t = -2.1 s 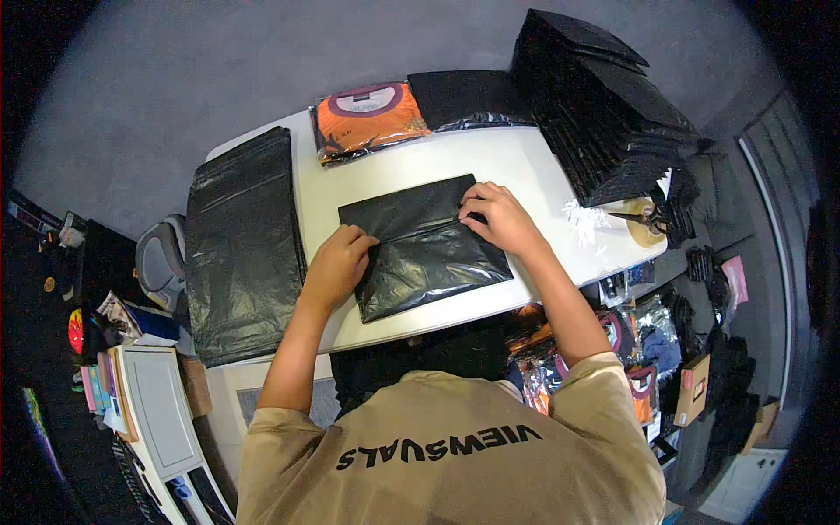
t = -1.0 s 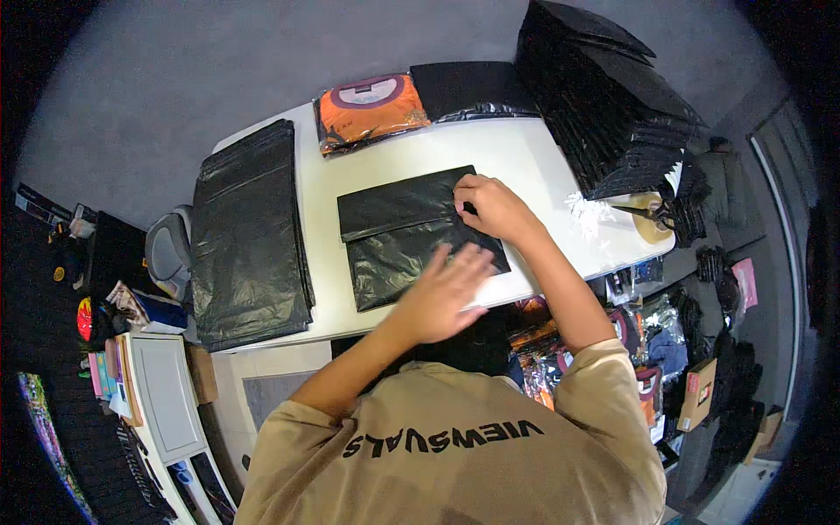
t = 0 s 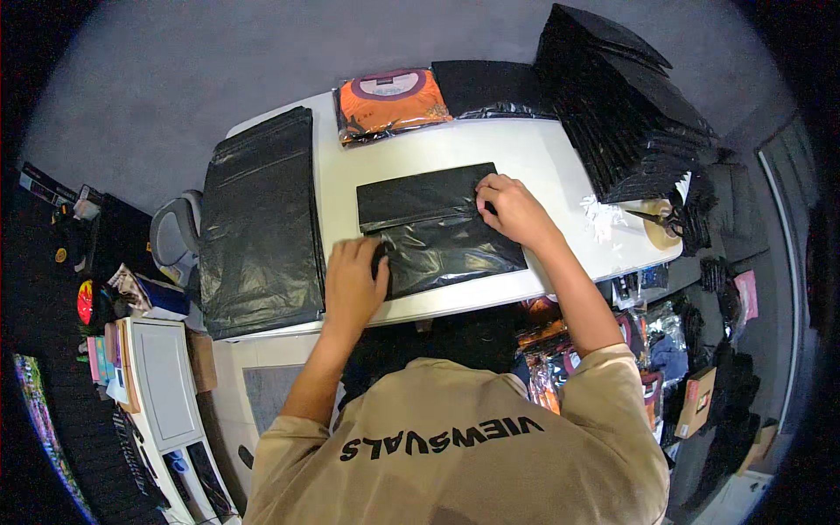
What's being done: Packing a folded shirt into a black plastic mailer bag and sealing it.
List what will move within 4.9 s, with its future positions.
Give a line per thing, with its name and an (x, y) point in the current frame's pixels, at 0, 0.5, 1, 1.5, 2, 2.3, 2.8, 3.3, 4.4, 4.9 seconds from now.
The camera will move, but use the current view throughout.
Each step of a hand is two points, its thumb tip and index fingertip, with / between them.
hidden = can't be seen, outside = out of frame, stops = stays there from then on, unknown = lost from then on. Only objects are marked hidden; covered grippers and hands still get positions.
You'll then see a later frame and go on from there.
left hand: (384, 263)/(376, 238) (376, 235)/(377, 229) (376, 237)/(380, 229) (438, 201)/(425, 171) (403, 215)/(395, 185) (393, 220)/(382, 190) (412, 207)/(405, 176) (444, 207)/(438, 175) (402, 224)/(386, 186) (390, 266)/(373, 232)
right hand: (484, 210)/(483, 204) (480, 212)/(479, 203) (417, 204)/(417, 172) (433, 202)/(429, 167) (447, 197)/(450, 166) (453, 198)/(461, 165) (454, 207)/(466, 173) (439, 199)/(434, 162) (456, 209)/(465, 170) (459, 248)/(465, 210)

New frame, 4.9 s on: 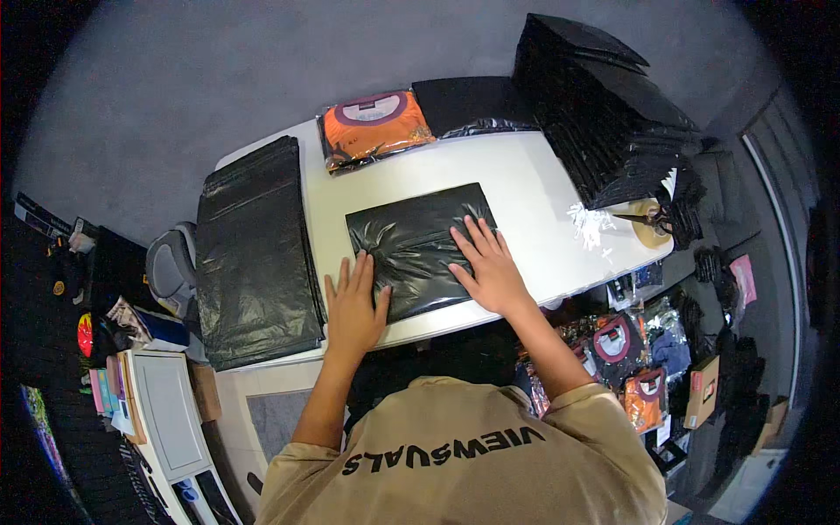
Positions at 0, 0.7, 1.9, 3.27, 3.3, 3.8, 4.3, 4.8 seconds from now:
left hand: (385, 290)/(367, 257) (358, 274)/(349, 284) (366, 314)/(360, 323) (355, 265)/(354, 260) (355, 265)/(354, 260) (395, 264)/(399, 246) (389, 270)/(384, 247) (369, 261)/(372, 253)
right hand: (452, 267)/(455, 230) (499, 236)/(503, 237) (503, 257)/(508, 260) (495, 229)/(494, 219) (496, 226)/(493, 214) (411, 229)/(403, 202) (418, 229)/(409, 201) (451, 241)/(448, 230)

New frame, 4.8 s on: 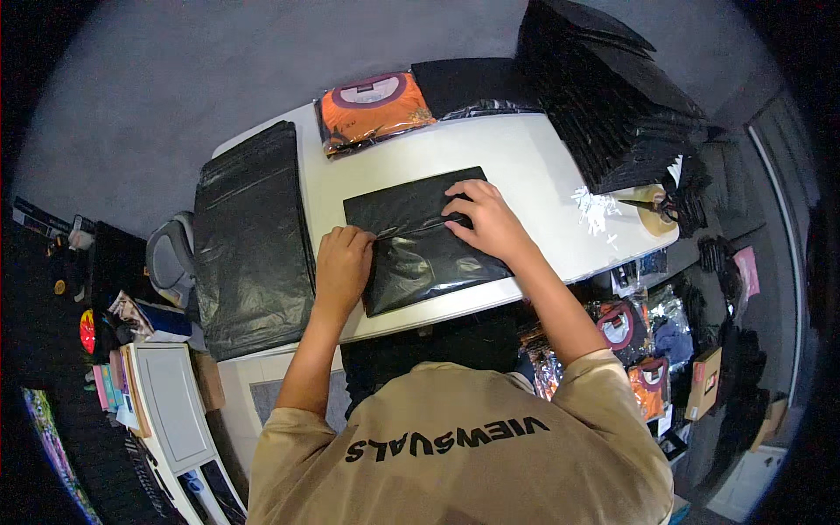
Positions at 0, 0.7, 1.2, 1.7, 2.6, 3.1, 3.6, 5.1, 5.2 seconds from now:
left hand: (369, 245)/(371, 237) (369, 245)/(369, 240) (373, 248)/(372, 240) (439, 212)/(426, 178) (378, 242)/(358, 201) (414, 233)/(415, 210) (442, 223)/(440, 218) (561, 203)/(557, 198) (558, 212)/(554, 210)
right hand: (453, 225)/(450, 213) (474, 224)/(472, 216) (481, 231)/(478, 223) (472, 213)/(468, 197) (463, 203)/(470, 172) (487, 237)/(483, 210) (532, 248)/(531, 229) (590, 222)/(594, 202) (584, 225)/(587, 204)

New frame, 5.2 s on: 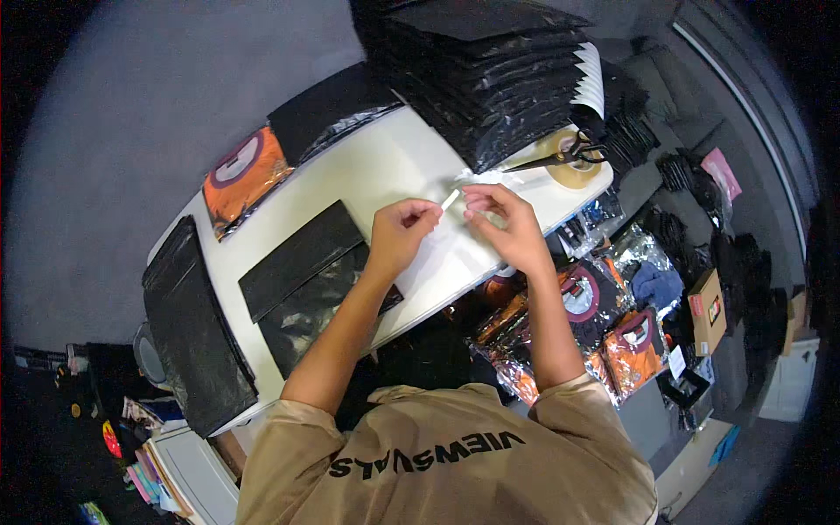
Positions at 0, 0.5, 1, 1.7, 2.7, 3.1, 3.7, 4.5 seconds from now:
small white paper label: (449, 199) (334, 293) (304, 301) (309, 277) stops
left hand: (436, 212)/(435, 210) (329, 295)/(337, 292) (306, 309)/(310, 307) (303, 282)/(300, 286) (300, 291)/(295, 285) stops
right hand: (467, 217)/(465, 191) (338, 293)/(342, 288) (312, 304)/(309, 302) (320, 278)/(310, 267) (321, 276)/(317, 266) stops

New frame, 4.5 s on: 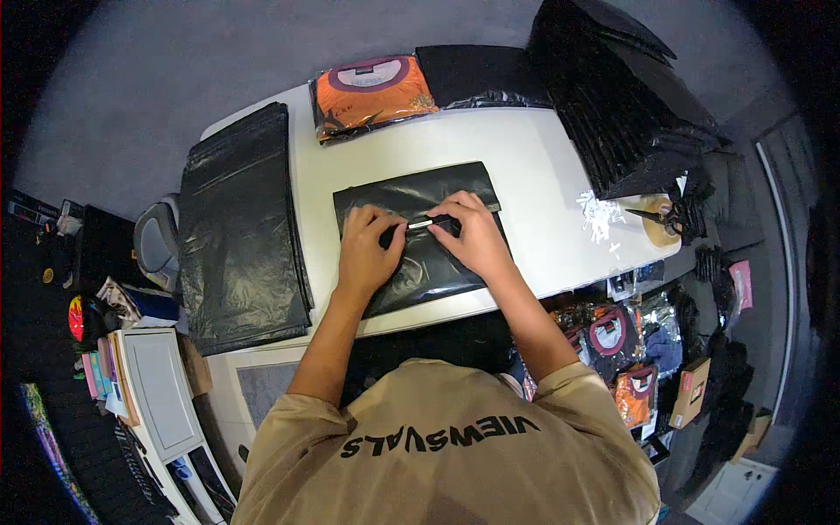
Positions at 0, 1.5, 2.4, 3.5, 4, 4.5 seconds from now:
piece of clear tape: hidden hidden (557, 299) (422, 258) (426, 251) (422, 243)
left hand: (401, 228)/(400, 221) (525, 275)/(528, 267) (551, 301)/(557, 295) (412, 258)/(412, 238) (394, 240)/(393, 219) (409, 237)/(404, 227)
right hand: (436, 227)/(435, 213) (560, 323)/(532, 318) (551, 308)/(563, 299) (425, 260)/(429, 249) (428, 242)/(430, 240) (430, 241)/(432, 239)

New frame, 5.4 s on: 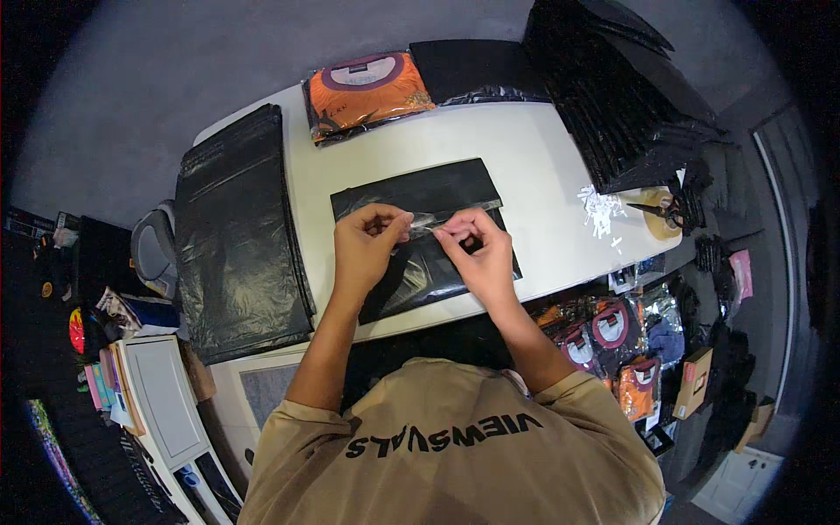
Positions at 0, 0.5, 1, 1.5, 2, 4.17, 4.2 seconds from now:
left hand: (406, 218)/(404, 218) (400, 218)/(401, 218) (403, 217)/(404, 219) (404, 205)/(404, 206) (405, 213)/(399, 208) (409, 250)/(402, 221) (405, 250)/(396, 220)

